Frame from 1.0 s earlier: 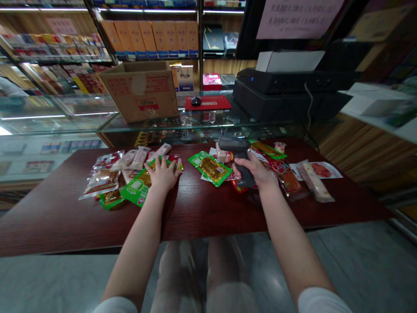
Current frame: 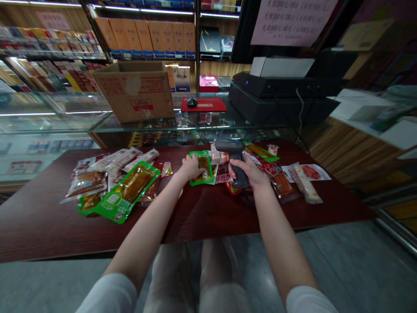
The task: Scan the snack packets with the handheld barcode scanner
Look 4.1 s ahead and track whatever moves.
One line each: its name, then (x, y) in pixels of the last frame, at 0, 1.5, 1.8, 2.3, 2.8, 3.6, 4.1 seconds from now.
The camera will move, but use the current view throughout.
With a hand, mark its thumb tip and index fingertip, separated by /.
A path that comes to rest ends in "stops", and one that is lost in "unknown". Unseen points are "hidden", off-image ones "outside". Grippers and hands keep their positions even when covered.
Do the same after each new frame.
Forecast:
handheld barcode scanner: (236, 159) (232, 162) (229, 163) (235, 160) (254, 162) (253, 163) (216, 165)
green snack packet: (202, 168) (175, 145) (176, 145) (166, 148) (136, 168) (139, 180) (139, 180)
white-edged dark snack sachet: (214, 174) (214, 174) (214, 174) (214, 174) (214, 174) (192, 162) (172, 141)
left hand: (205, 171)/(195, 157) (179, 146)/(174, 141) (180, 146)/(174, 141) (168, 150)/(162, 139) (136, 163)/(129, 154) (192, 171)/(187, 162) (174, 152)/(167, 143)
right hand: (229, 161)/(229, 160) (224, 165)/(223, 164) (221, 168)/(220, 165) (228, 163)/(227, 160) (247, 153)/(242, 152) (244, 156)/(242, 154) (209, 167)/(207, 168)

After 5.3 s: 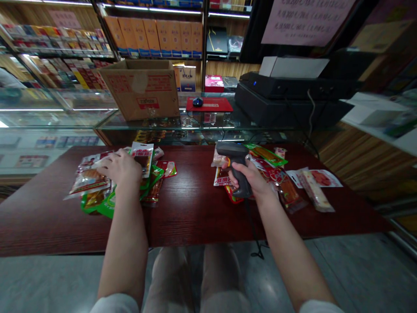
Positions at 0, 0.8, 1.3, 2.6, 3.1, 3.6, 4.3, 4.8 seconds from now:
handheld barcode scanner: (238, 164) (257, 160) (255, 160) (249, 163) (257, 160) (266, 156) (268, 163) (253, 166)
white-edged dark snack sachet: (141, 159) (137, 170) stops
pale wrapped snack bar: (219, 154) (219, 154) (215, 154) (173, 145) (133, 146) (126, 157) stops
pale wrapped snack bar: (232, 156) (232, 156) (232, 156) (232, 156) (232, 156) (232, 156) (228, 159) (213, 164)
left hand: (138, 155)/(131, 150) (212, 156)/(206, 153) (215, 162)/(210, 158) (170, 157)/(168, 147) (140, 155)/(133, 146) (211, 157)/(207, 152) (220, 166)/(216, 162) (206, 173)/(202, 169)
right hand: (230, 164)/(226, 166) (249, 154)/(246, 159) (247, 156)/(245, 159) (241, 162)/(237, 163) (250, 158)/(248, 160) (258, 154)/(255, 154) (265, 159)/(261, 161) (247, 162)/(246, 166)

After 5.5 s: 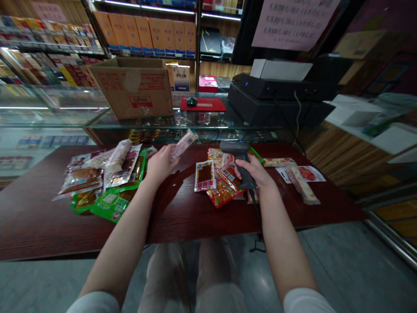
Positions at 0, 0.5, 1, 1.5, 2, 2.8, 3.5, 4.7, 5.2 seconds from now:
handheld barcode scanner: (241, 160) (239, 160) (240, 161) (252, 156) (256, 156) (251, 160) (242, 161) (256, 156) (259, 160)
pale wrapped snack bar: (183, 144) (190, 148) (128, 143) (131, 145) (126, 156) (126, 156) (126, 156) hidden hidden
white-edged dark snack sachet: (205, 176) (205, 176) (205, 176) (205, 176) (207, 174) (194, 162) (196, 158) (121, 147) (118, 152)
left hand: (178, 159)/(176, 147) (182, 161)/(183, 150) (129, 151)/(122, 144) (145, 151)/(137, 145) (214, 186)/(203, 167) (193, 174)/(188, 154) (191, 168)/(191, 151) (127, 151)/(122, 151) (218, 183)/(217, 160)
right hand: (234, 160)/(236, 163) (232, 162)/(234, 163) (233, 161)/(235, 162) (245, 154)/(243, 155) (249, 153)/(249, 154) (244, 158)/(241, 160) (235, 164)/(236, 164) (248, 154)/(249, 154) (251, 157)/(249, 158)

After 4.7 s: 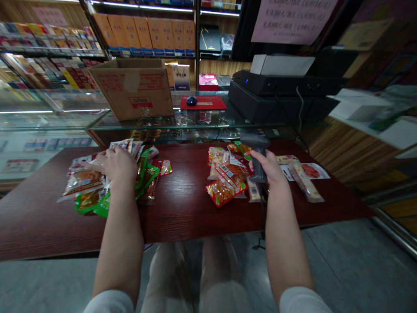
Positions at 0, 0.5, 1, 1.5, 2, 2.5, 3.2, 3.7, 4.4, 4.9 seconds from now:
handheld barcode scanner: (257, 154) (261, 158) (248, 159) (256, 152) (253, 152) (248, 156) (244, 160) (232, 164) (236, 160) (254, 155)
white-edged dark snack sachet: (122, 148) (118, 155) stops
red and clear snack packet: (231, 174) (231, 174) (219, 174) (187, 126) (204, 146) (196, 159) (192, 145) (183, 137) (122, 141) (137, 155)
left hand: (128, 151)/(123, 152) (218, 182)/(217, 159) (209, 181)/(210, 174) (172, 142)/(178, 140) (194, 161)/(194, 162) (202, 172)/(186, 162) (197, 165)/(187, 148) (189, 159)/(177, 142) (143, 152)/(122, 142) (141, 163)/(145, 153)
right hand: (249, 151)/(250, 152) (252, 155)/(250, 156) (241, 154)/(239, 155) (252, 151)/(246, 149) (247, 153)/(243, 151) (242, 155)/(238, 156) (238, 159)/(233, 158) (228, 170)/(228, 167) (233, 164)/(231, 165) (247, 155)/(244, 155)

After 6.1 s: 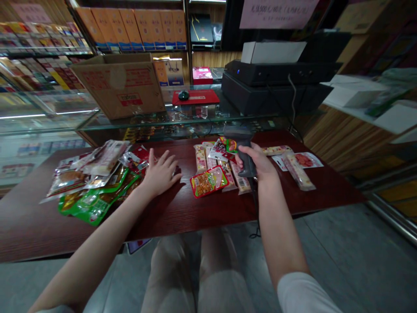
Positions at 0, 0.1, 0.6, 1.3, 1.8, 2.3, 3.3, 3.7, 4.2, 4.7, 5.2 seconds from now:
handheld barcode scanner: (244, 149) (243, 148) (244, 146) (219, 157) (221, 157) (222, 156) (231, 153) (233, 152) (231, 152) (221, 156) (222, 155)
orange-red snack packet: (209, 181) (209, 181) (195, 172) (171, 146) (169, 147) (137, 153) (155, 153) stops
pale wrapped snack bar: (201, 158) (201, 158) (201, 158) (201, 158) (201, 158) (201, 158) (191, 156) (184, 154) (172, 139) (175, 141) (143, 146)
left hand: (182, 175)/(181, 165) (195, 179)/(192, 169) (190, 174)/(187, 159) (179, 156)/(166, 150) (171, 158)/(165, 143) (156, 159)/(148, 153) (199, 167)/(191, 157) (183, 162)/(179, 160) (172, 147)/(179, 149) (177, 149)/(182, 148) (151, 154)/(148, 149)
right hand: (237, 147)/(235, 149) (238, 146)/(237, 147) (239, 146)/(237, 146) (214, 162)/(214, 160) (216, 161)/(215, 162) (217, 159)/(219, 159) (225, 153)/(224, 154) (227, 151)/(224, 153) (225, 153)/(223, 154) (215, 163)/(217, 160) (218, 159)/(215, 159)

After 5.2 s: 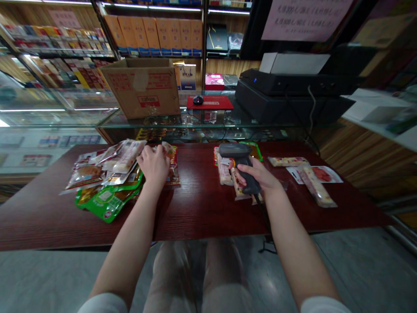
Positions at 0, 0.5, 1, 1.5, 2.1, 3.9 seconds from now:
handheld barcode scanner: (240, 163) (250, 160) (269, 153) (261, 158) (245, 161) hidden
pale wrapped snack bar: (224, 170) (224, 170) (227, 166) (203, 149) (190, 147) (169, 152)
white-edged dark snack sachet: hidden hidden hidden (227, 173) (227, 173) (203, 150)
left hand: (167, 155)/(164, 150) (182, 162)/(175, 156) (228, 173)/(215, 168) (196, 162)/(194, 152) (184, 162)/(186, 149) (194, 157)/(190, 152)
right hand: (236, 167)/(231, 166) (245, 160)/(243, 160) (264, 150)/(257, 149) (255, 154)/(251, 156) (237, 162)/(238, 164) unknown

